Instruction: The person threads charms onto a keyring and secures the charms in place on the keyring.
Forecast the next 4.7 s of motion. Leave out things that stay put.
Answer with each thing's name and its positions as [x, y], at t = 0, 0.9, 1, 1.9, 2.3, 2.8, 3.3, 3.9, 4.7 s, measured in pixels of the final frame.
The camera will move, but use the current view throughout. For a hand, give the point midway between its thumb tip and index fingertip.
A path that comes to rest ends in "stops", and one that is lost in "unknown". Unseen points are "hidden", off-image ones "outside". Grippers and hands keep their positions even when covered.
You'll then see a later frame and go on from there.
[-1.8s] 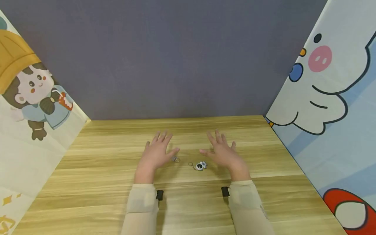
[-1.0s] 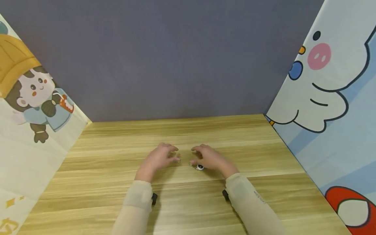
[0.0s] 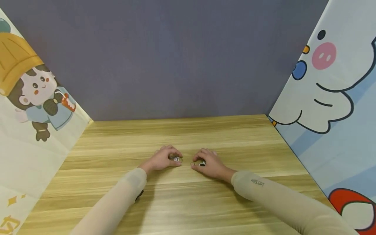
small metal key with ring: [177, 159] [176, 158] [175, 159] [174, 156] [180, 156] [179, 145] [182, 137] [183, 145] [186, 146]
white astronaut charm with chain and ring: [202, 164] [203, 162] [202, 162] [204, 165] [206, 158] [205, 153] [200, 151] [201, 149] [198, 149]
left hand: [183, 162] [182, 161] [181, 162] [181, 161] [181, 152] [182, 141] [183, 139] [185, 140] [187, 144]
right hand: [194, 166] [195, 167] [195, 167] [198, 162] [203, 153] [203, 146] [202, 145] [202, 144] [200, 143]

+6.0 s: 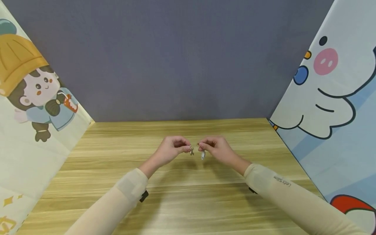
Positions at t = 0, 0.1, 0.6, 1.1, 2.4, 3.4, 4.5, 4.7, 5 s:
small metal key with ring: [192, 151] [192, 151] [193, 151] [193, 152] [192, 159] [190, 156] [191, 151] stops
white astronaut charm with chain and ring: [203, 155] [202, 157] [199, 160] [199, 160] [198, 166] [198, 164] [196, 157] stops
left hand: [192, 148] [192, 148] [193, 150] [192, 151] [193, 156] [194, 152] [192, 150] stops
right hand: [200, 146] [199, 148] [196, 150] [195, 151] [196, 158] [195, 154] [193, 149] stops

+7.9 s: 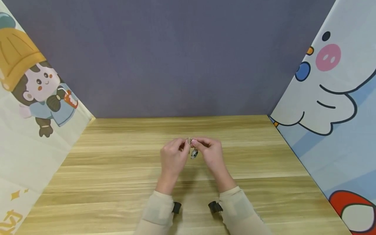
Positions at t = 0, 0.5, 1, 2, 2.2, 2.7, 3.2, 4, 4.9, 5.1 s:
left hand: [188, 143] [190, 143] [192, 143] [193, 146] [193, 146] [192, 145] [191, 144] [193, 144] [195, 147] [195, 148]

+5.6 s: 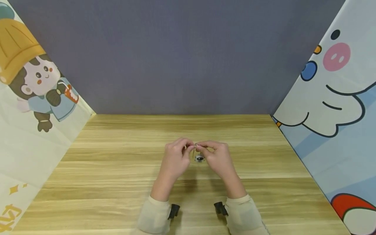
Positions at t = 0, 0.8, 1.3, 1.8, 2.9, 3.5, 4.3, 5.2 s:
small metal key with ring: [193, 152] [195, 149] [197, 149] [196, 148] [193, 149] [193, 148] [194, 145] [183, 156]
white astronaut charm with chain and ring: [199, 157] [199, 157] [201, 156] [201, 154] [198, 155] [197, 155] [202, 158] [210, 164]
left hand: [195, 147] [195, 146] [198, 144] [198, 143] [193, 145] [193, 144] [193, 146] [189, 160]
right hand: [197, 146] [199, 144] [200, 143] [200, 142] [196, 143] [196, 143] [199, 143] [207, 172]

